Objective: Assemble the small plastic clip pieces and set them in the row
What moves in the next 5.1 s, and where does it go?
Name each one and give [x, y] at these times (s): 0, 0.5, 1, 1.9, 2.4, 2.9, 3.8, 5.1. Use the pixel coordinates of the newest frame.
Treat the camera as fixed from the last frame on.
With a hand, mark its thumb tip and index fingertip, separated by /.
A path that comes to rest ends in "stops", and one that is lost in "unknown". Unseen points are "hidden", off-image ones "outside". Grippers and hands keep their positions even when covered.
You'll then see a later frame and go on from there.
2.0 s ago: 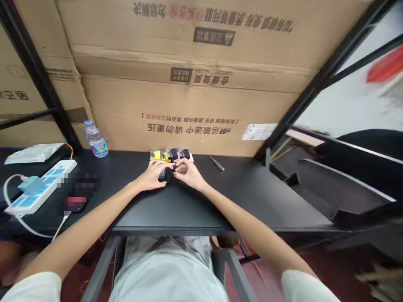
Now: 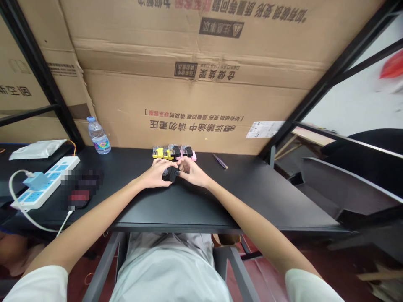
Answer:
black plastic clip piece: [173, 174] [173, 174] [173, 173] [173, 175] [172, 172] [186, 167] [184, 166] [177, 168]
left hand: [170, 182]/[178, 169] [170, 182]/[177, 168] [171, 182]/[176, 167] [172, 184]/[179, 169] [175, 181]/[176, 163] [163, 168]/[164, 157] [169, 181]/[171, 165] [170, 175]/[170, 162]
right hand: [176, 173]/[179, 166] [177, 174]/[180, 165] [179, 167]/[178, 163] [175, 171]/[176, 164] [176, 167]/[175, 160] [182, 166]/[180, 162] [179, 168]/[179, 161] [174, 173]/[174, 167]

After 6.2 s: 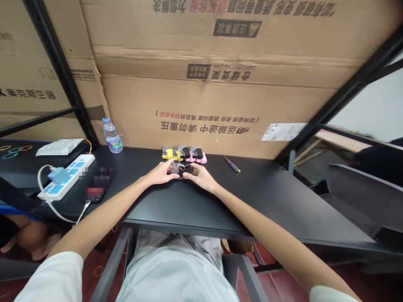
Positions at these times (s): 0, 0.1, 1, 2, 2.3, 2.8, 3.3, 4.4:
clear gray plastic clip body with red insert: [174, 169] [175, 169] [175, 168] [177, 169] [178, 169] [176, 167] [179, 176] [180, 157]
left hand: [179, 177]/[180, 164] [180, 177]/[180, 163] [178, 176]/[179, 162] [179, 175]/[181, 163] [181, 177]/[181, 163] [181, 175]/[183, 160] [175, 172]/[184, 162] [181, 169]/[178, 174]
right hand: [182, 174]/[182, 168] [183, 174]/[183, 165] [184, 176]/[183, 173] [185, 177]/[185, 174] [185, 177]/[184, 168] [186, 170]/[187, 160] [185, 168]/[185, 163] [184, 167]/[184, 171]

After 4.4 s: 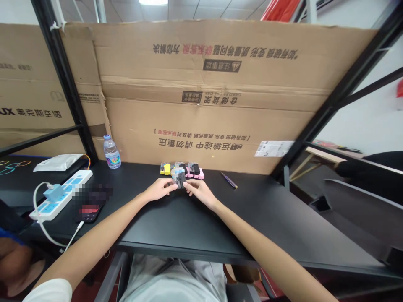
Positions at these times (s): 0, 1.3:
left hand: [179, 186]/[175, 191] [168, 172]/[167, 179]
right hand: [181, 184]/[181, 187] [182, 180]/[179, 178]

